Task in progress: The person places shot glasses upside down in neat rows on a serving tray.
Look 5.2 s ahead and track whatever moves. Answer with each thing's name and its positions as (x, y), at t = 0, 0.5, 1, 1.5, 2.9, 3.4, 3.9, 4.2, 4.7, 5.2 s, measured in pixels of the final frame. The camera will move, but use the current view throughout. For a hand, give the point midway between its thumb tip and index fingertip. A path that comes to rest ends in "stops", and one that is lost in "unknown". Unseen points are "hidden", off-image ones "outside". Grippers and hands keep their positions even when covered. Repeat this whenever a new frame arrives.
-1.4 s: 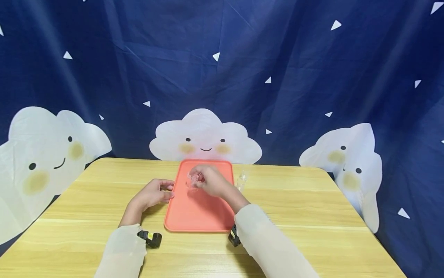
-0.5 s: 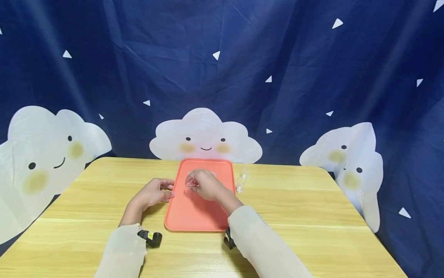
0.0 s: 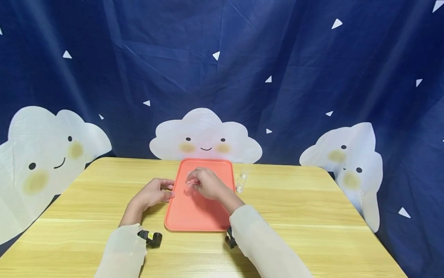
clear shot glass: (243, 178) (243, 178) hidden hidden (244, 177) (246, 175) (248, 172) (249, 165) (246, 154) (240, 159)
right hand: (189, 184) (199, 173) (215, 166) (229, 163) (245, 172) (246, 174) (248, 170) (250, 163) (245, 156) (239, 158)

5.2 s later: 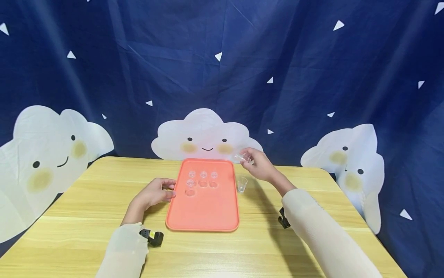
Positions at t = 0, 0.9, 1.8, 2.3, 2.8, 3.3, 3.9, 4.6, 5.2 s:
clear shot glass: (241, 159) (229, 176) (208, 186) (203, 187) stops
right hand: (240, 159) (222, 177) (204, 189) (201, 185) (203, 182) (223, 171) (237, 174) (239, 183) (240, 189)

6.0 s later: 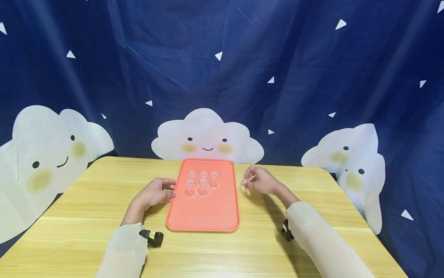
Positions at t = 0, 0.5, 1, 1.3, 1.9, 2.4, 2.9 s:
clear shot glass: (247, 181) (245, 171) (238, 167) (235, 167) (233, 168) (226, 174) (217, 182)
right hand: (244, 183) (239, 173) (240, 169) (236, 169) (228, 172) (219, 175) (214, 182)

